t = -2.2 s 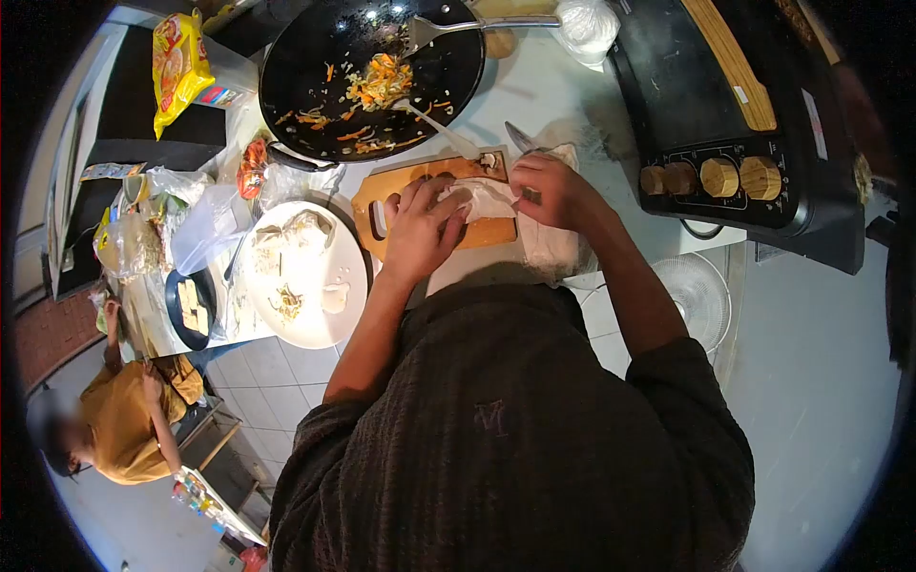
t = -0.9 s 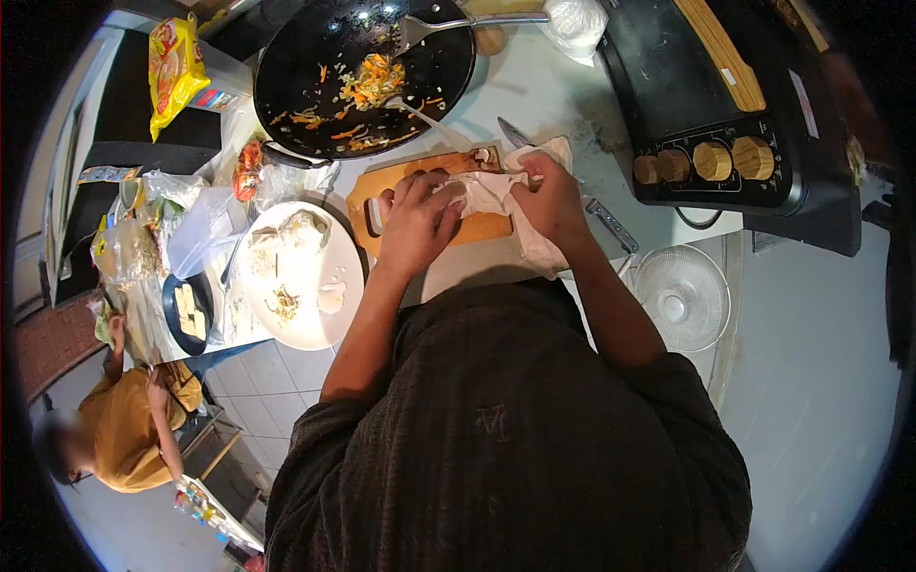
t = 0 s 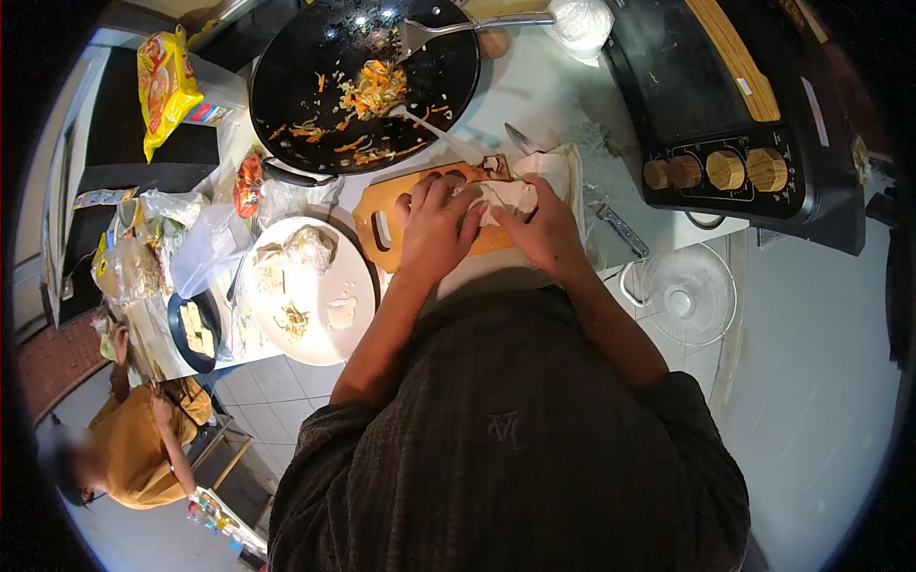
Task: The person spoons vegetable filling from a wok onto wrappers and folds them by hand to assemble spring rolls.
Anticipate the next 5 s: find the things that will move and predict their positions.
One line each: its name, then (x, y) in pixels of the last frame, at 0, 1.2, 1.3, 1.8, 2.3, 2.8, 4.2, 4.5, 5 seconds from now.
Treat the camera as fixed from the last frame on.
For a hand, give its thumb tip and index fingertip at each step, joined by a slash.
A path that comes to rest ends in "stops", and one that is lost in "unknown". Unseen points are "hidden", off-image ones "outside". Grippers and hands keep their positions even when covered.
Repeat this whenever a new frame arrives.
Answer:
filled spring roll wrapper: (501, 200) (474, 210) (477, 207) (465, 207) (447, 214) (447, 213) (453, 221) (445, 219) (437, 222)
metal spoon: (435, 130) (435, 130) (435, 130) (435, 130) (435, 130) (435, 130) (425, 127) (373, 112) (264, 209)
left hand: (477, 212)/(475, 194) (463, 224)/(467, 199) (462, 222)/(467, 198) (453, 199)/(451, 194) (422, 210)/(422, 192) (447, 237)/(416, 192) (449, 160)/(456, 139) (372, 128)/(373, 116) (224, 273)/(235, 276)
right hand: (498, 212)/(525, 183) (482, 232)/(492, 213) (486, 229)/(495, 211) (478, 226)/(477, 205) (470, 228)/(466, 198) (466, 223)/(464, 194) (476, 221)/(472, 203) (477, 224)/(470, 208) (475, 223)/(465, 207)

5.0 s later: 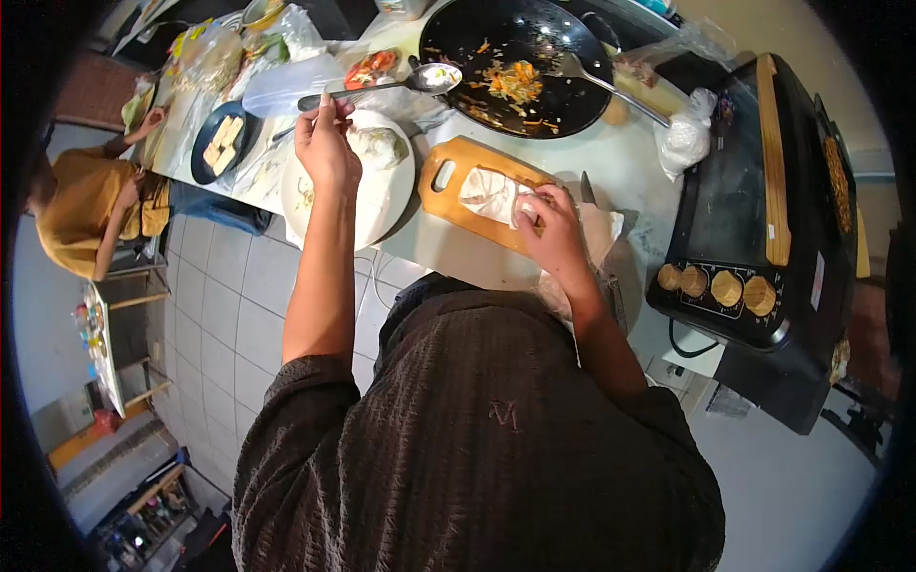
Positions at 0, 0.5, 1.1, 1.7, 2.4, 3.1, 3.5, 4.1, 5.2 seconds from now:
metal spoon: (384, 87) (303, 161) (281, 215) (308, 215) (296, 208) (460, 166) (468, 169) (499, 179) (497, 183)
left hand: (324, 97)/(328, 107) (257, 177)/(259, 184) (244, 209)/(234, 208) (269, 213)/(260, 216) (260, 216)/(249, 224) (423, 142)/(410, 143) (437, 143)/(425, 142) (480, 174)/(472, 157) (476, 185)/(473, 163)
right hand: (522, 216)/(524, 200) (520, 216)/(522, 199) (519, 215)/(522, 198) (521, 216)/(523, 199) (531, 220)/(527, 199) (521, 223)/(533, 194) (518, 222)/(557, 180) stops

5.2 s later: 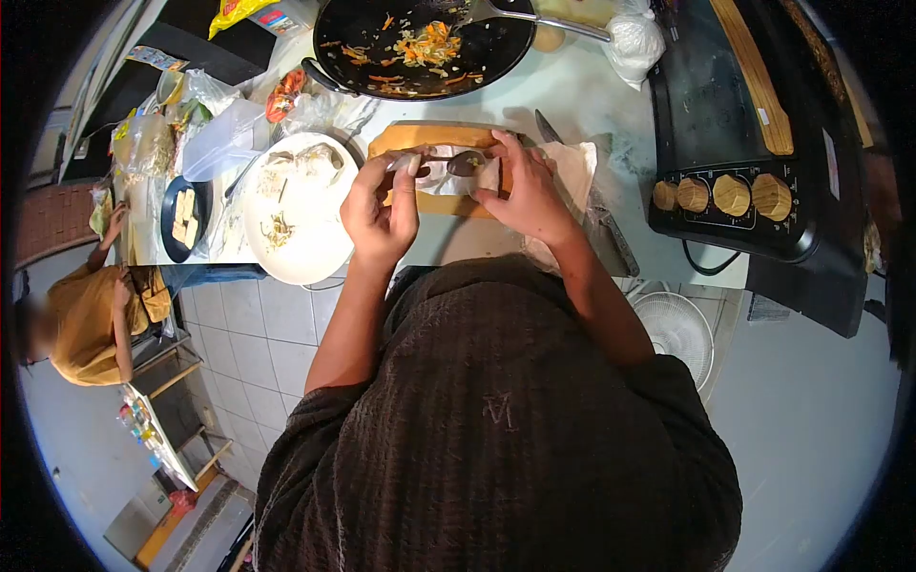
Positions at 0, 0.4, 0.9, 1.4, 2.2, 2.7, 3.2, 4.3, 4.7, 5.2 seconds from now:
filled spring roll wrapper: (457, 173) (455, 173) (454, 170) (455, 170) (452, 171) (458, 169) (469, 168) (477, 170) (474, 170) (471, 165)
metal spoon: (434, 159) (420, 147) (394, 51) (417, 88) (433, 97) stops
left hand: (404, 172)/(390, 152) (382, 155)/(365, 145) (377, 61)/(377, 50) (402, 110)/(407, 98) (452, 198)/(406, 155) (436, 180)/(419, 173) (461, 178)/(455, 161) (478, 190)/(476, 165) (477, 190)/(455, 151) (468, 190)/(452, 143)
right hand: (481, 195)/(497, 133) (480, 193)/(496, 134) (479, 192)/(493, 134) (477, 194)/(476, 159) (477, 194)/(474, 158) (473, 193)/(473, 159) (477, 194)/(478, 158) (491, 174)/(504, 152) (477, 180)/(500, 172) (479, 178)/(490, 160)

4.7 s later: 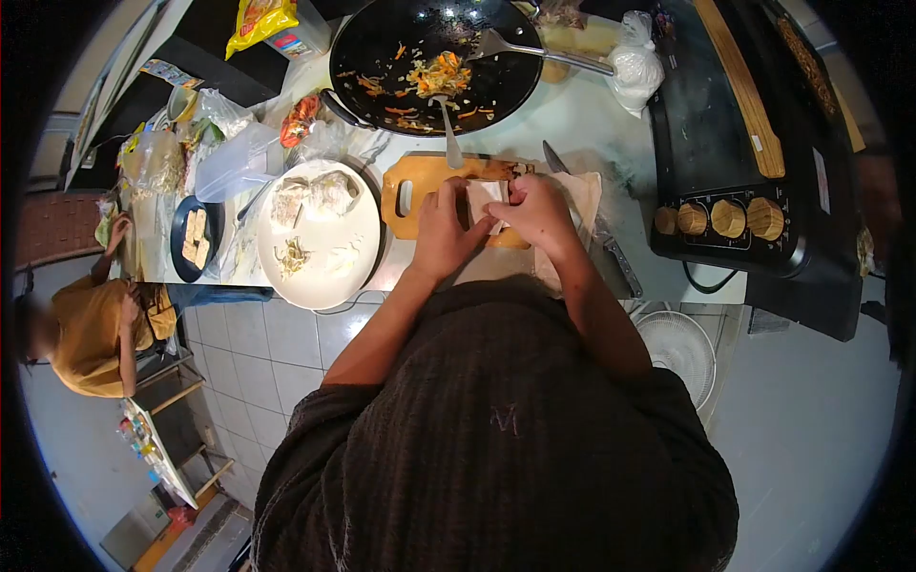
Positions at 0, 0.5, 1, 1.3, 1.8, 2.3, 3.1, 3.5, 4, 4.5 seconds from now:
filled spring roll wrapper: (487, 200) (486, 196) (494, 217) (492, 218) (492, 219) (493, 220) (489, 224) (472, 230) (373, 210) (307, 216)
left hand: (490, 220)/(470, 182) (483, 220)/(468, 175) (469, 242)/(484, 222) (453, 236)/(462, 200) (453, 210)/(461, 193) (473, 219)/(461, 205) (471, 233)/(468, 219) (452, 231)/(448, 213) (276, 239)/(275, 232) (233, 250)/(236, 247)
right hand: (490, 210)/(511, 202) (492, 209)/(502, 192) (518, 229)/(506, 203) (524, 220)/(519, 195) (491, 224)/(516, 210) (485, 226)/(507, 214) (485, 229)/(496, 208) (467, 232)/(466, 212) (343, 215)/(347, 200) (277, 227)/(283, 210)

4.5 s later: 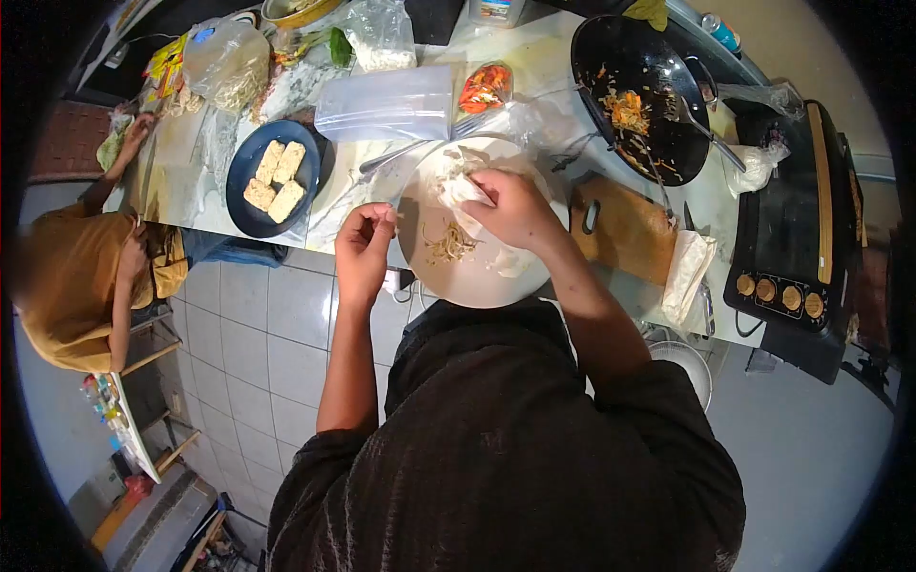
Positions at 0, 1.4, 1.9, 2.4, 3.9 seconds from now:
filled spring roll wrapper: (464, 196) (484, 191) stops
left hand: (390, 214)/(391, 210) (443, 207)/(441, 201) (577, 192)/(571, 191) (667, 220)/(658, 227) (716, 263)/(716, 256)
right hand: (467, 204)/(472, 185) (507, 202)/(506, 190) (623, 236)/(627, 233) (710, 255)/(721, 249) (721, 264)/(721, 254)

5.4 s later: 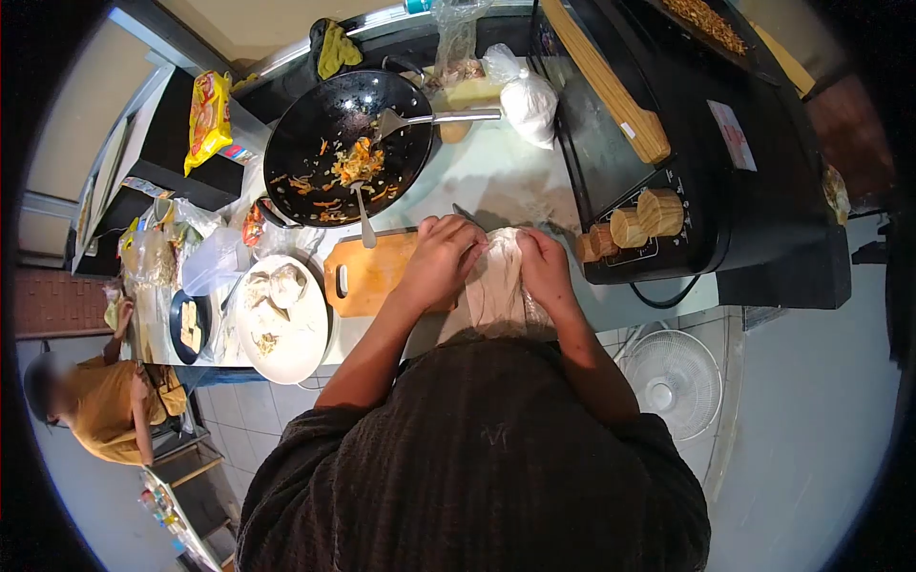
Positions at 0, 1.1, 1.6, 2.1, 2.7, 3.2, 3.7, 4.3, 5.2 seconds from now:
thin white wrapper sheet: hidden (503, 275) (503, 285) (497, 279) (495, 277) (495, 267) (498, 270) (505, 261) (488, 294)
stack of wrappers in plastic: (498, 283) (503, 306) (504, 312) (501, 318) (491, 320) (491, 315) (503, 305) (501, 280) (484, 242)
left hand: (481, 253)/(481, 243) (476, 287)/(480, 268) (472, 288)/(475, 274) (470, 295)/(474, 283) (464, 299)/(466, 288) (465, 287)/(463, 274) (465, 294)/(464, 285) (472, 294)/(469, 286) (475, 279)/(469, 258)
right hand: (520, 233)/(513, 233) (513, 246)/(518, 252) (522, 245)/(527, 250) (506, 251)/(508, 248) (495, 246)/(502, 244) (501, 225)/(511, 230) (519, 240)/(522, 246) (536, 230)/(537, 228) (500, 280)/(500, 266)

